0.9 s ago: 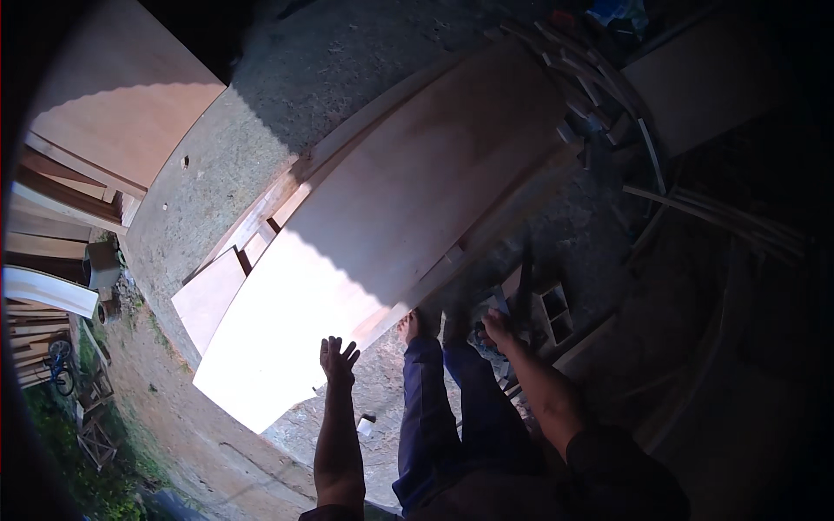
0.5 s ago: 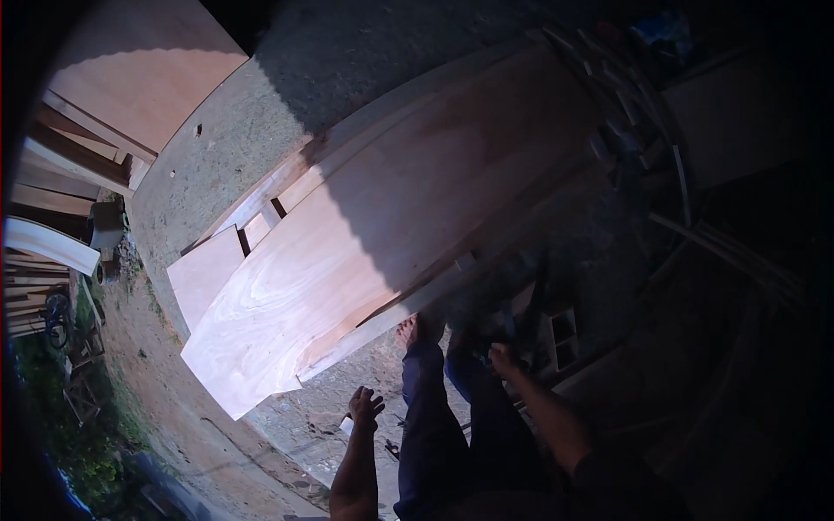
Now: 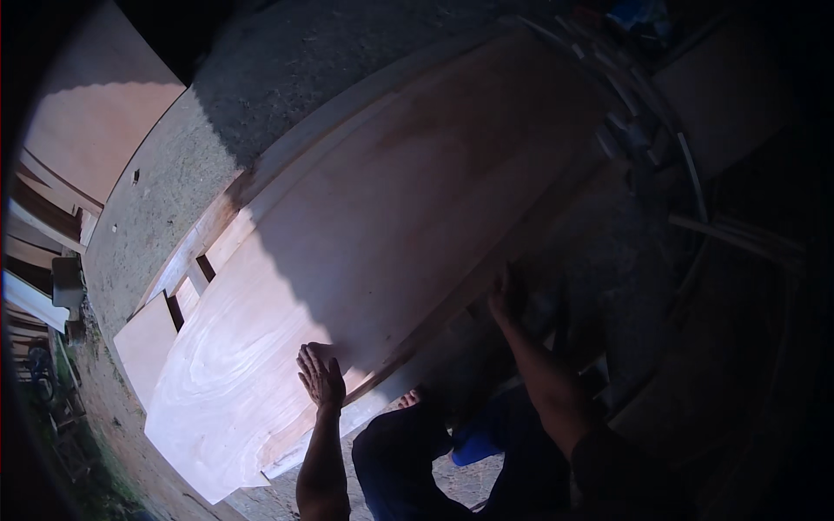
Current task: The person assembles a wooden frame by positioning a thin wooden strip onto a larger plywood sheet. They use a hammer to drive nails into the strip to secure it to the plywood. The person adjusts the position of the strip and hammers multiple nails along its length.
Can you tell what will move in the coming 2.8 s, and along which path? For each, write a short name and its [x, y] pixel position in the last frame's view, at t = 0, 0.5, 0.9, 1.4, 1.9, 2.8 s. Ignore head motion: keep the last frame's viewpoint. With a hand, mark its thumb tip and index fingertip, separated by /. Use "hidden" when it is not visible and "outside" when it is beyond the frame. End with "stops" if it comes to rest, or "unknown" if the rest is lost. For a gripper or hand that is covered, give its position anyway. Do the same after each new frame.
large thin plywood sheet: [345, 260] [379, 210] [383, 206] [379, 201] [296, 273] [228, 235]
left hand: [335, 359]/[306, 347] [342, 312]/[315, 295] [352, 354]/[333, 332] [349, 362]/[336, 337] [362, 339]/[351, 314] [135, 362]/[129, 348]
right hand: [495, 277]/[507, 259] [496, 266]/[506, 250] [491, 266]/[501, 252] [489, 263]/[499, 251] [490, 262]/[499, 246] [478, 239]/[496, 210]

